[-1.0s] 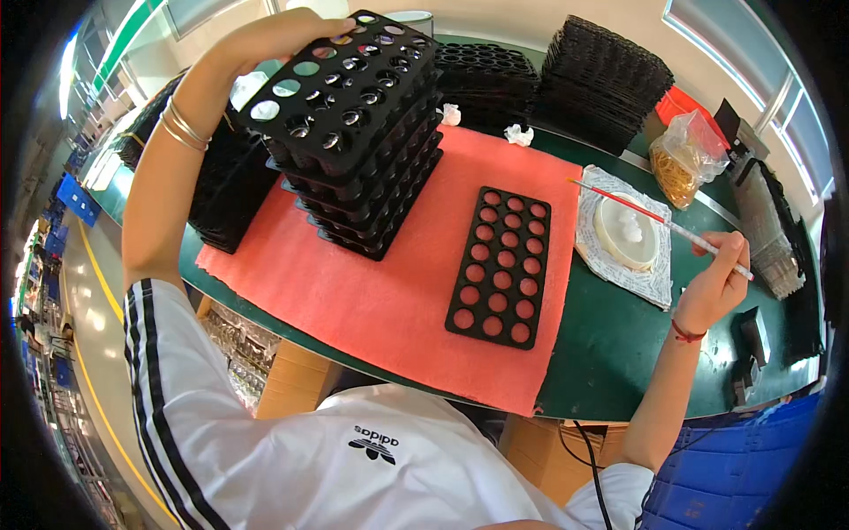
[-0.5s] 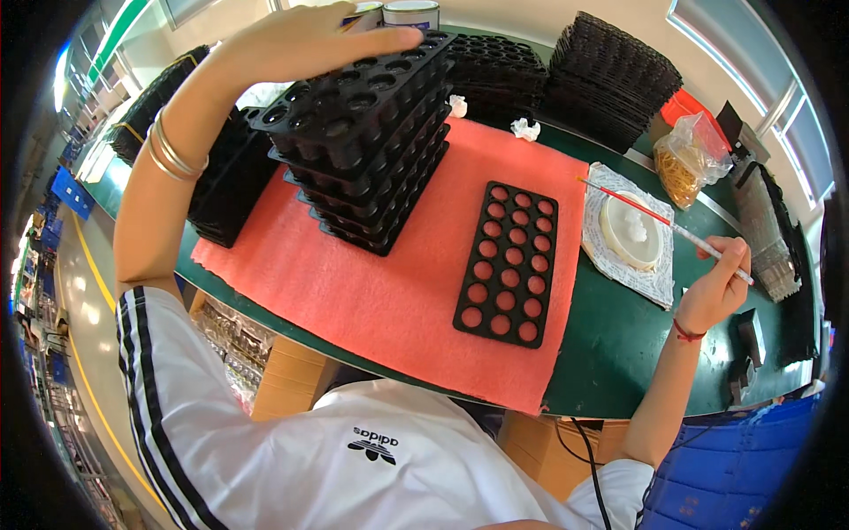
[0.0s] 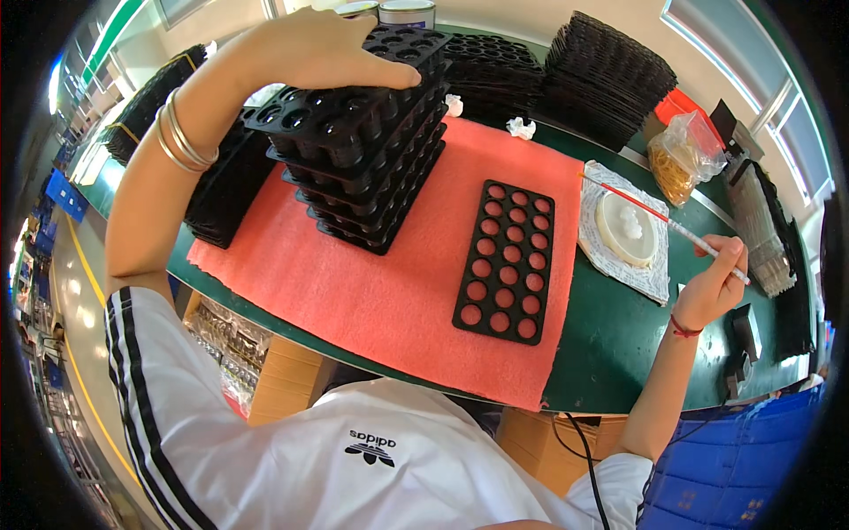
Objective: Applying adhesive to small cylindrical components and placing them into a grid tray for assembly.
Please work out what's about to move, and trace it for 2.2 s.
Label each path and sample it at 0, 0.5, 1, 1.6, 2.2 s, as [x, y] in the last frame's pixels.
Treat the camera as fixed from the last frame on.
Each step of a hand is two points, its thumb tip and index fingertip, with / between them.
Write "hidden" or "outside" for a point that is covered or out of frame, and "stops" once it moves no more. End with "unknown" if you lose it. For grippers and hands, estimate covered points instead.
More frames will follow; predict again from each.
thin red and white brush: [667, 220] [679, 210] [678, 195] [621, 256] [621, 256]
left hand: [413, 76]/[396, 12] [415, 75]/[380, 11] [396, 350]/[398, 283] [412, 370]/[411, 291] [410, 368]/[408, 291]
right hand: [738, 241]/[711, 248] [740, 239]/[717, 238] [679, 220]/[679, 214] [607, 313]/[620, 289] [496, 341]/[519, 281]

